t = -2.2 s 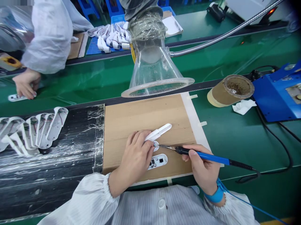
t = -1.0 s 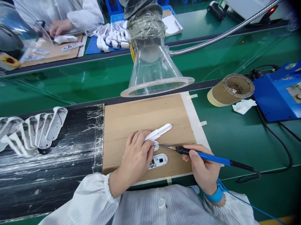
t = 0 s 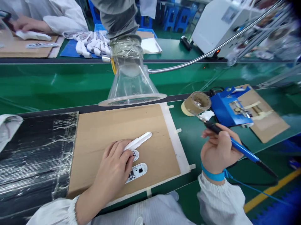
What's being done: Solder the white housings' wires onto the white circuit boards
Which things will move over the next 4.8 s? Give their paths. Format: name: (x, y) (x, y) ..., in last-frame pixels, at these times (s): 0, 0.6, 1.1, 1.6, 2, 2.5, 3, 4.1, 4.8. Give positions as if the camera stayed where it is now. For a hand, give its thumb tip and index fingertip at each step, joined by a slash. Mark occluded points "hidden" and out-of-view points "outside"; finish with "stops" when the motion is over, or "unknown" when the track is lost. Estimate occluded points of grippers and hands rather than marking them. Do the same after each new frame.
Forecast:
blue soldering iron: (230, 141) (220, 129) (202, 136) (185, 142) (169, 158) (168, 154) (166, 154) (160, 143) (163, 142)
white plastic housing: (136, 142) (123, 142) hidden hidden hidden hidden hidden hidden hidden
white oval circuit board: (134, 156) (120, 157) outside outside stops
white plastic housing: (9, 130) (9, 130) (9, 130) outside (61, 126) (117, 130) (119, 130) (141, 147) (139, 145)
left hand: (131, 155)/(133, 158) (120, 153)/(123, 157) (43, 87)/(46, 85) (14, 122)/(19, 124) (41, 113)/(43, 120) (102, 136)/(109, 135) (106, 132)/(109, 132) (131, 144)/(135, 146) (129, 144)/(134, 144)
right hand: (220, 133)/(215, 127) (214, 122)/(214, 117) unknown

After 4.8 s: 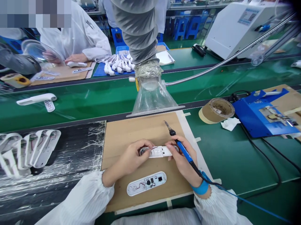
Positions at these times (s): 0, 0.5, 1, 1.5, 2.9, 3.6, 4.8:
blue soldering iron: (182, 149) (183, 150) (184, 148) (185, 148) (190, 168) (198, 166) (196, 163)
white plastic housing: (158, 151) (160, 152) (160, 151) (160, 151) (146, 144) (150, 145) (151, 144)
white oval circuit board: (147, 183) (147, 183) (147, 183) (147, 183) (143, 162) (150, 160) (152, 160)
left hand: (149, 149)/(153, 150) (153, 149)/(156, 150) (151, 149)/(156, 149) (152, 152)/(155, 157) (141, 151)/(143, 155) (145, 159)/(149, 160) (146, 158)/(149, 159)
right hand: (170, 145)/(171, 139) (170, 145)/(172, 139) (171, 143)/(174, 138) (171, 143)/(175, 138) (179, 164)/(180, 147) (186, 160)/(183, 157) (183, 158)/(181, 158)

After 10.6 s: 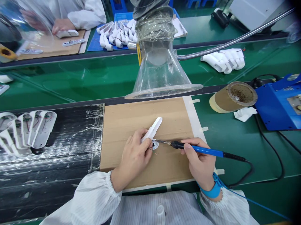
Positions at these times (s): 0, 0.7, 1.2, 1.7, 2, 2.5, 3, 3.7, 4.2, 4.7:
blue soldering iron: (198, 149) (199, 149) (199, 150) (200, 150) (201, 150) (201, 150) (210, 150) (204, 150) (203, 151) (201, 150)
white plastic housing: (151, 131) (153, 131) (153, 131) (154, 132) (154, 132) (154, 132) (153, 131) (145, 126) stops
white oval circuit board: (152, 146) (153, 146) (152, 146) (153, 147) (153, 147) (153, 147) (152, 146) (135, 142) (136, 142) (138, 142)
left hand: (147, 144)/(150, 147) (148, 144)/(151, 146) (149, 144)/(150, 147) (149, 144)/(151, 147) (149, 145)/(151, 147) (149, 144)/(150, 147) (147, 143)/(149, 146) (136, 140)/(140, 135) (135, 140)/(141, 142) (139, 139)/(141, 142)
right hand: (184, 143)/(182, 144) (185, 142)/(183, 144) (185, 143)/(183, 145) (186, 144)/(184, 145) (186, 144)/(184, 145) (187, 144)/(185, 145) (196, 143)/(193, 143) (190, 143)/(187, 142) (190, 143)/(187, 144) (188, 144)/(185, 143)

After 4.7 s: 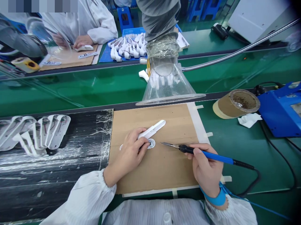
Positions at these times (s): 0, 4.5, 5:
white oval circuit board: (145, 145) (137, 148) (137, 148)
bunch of white housings: (159, 77) (159, 77) (96, 78)
left hand: (146, 142)/(148, 146) (93, 104)/(90, 95) (105, 88)/(101, 86)

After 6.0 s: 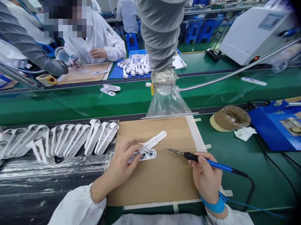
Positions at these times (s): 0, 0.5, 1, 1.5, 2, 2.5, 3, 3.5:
blue soldering iron: (207, 162) (207, 162) (198, 161) (193, 163) stops
white oval circuit board: (142, 156) (148, 156) stops
left hand: (137, 152)/(142, 148) (148, 153)/(150, 156) (149, 151)/(150, 154) (150, 151)/(151, 152) stops
right hand: (199, 155)/(196, 156) (198, 155)/(195, 155) (188, 155)/(186, 155) (182, 157)/(180, 157) stops

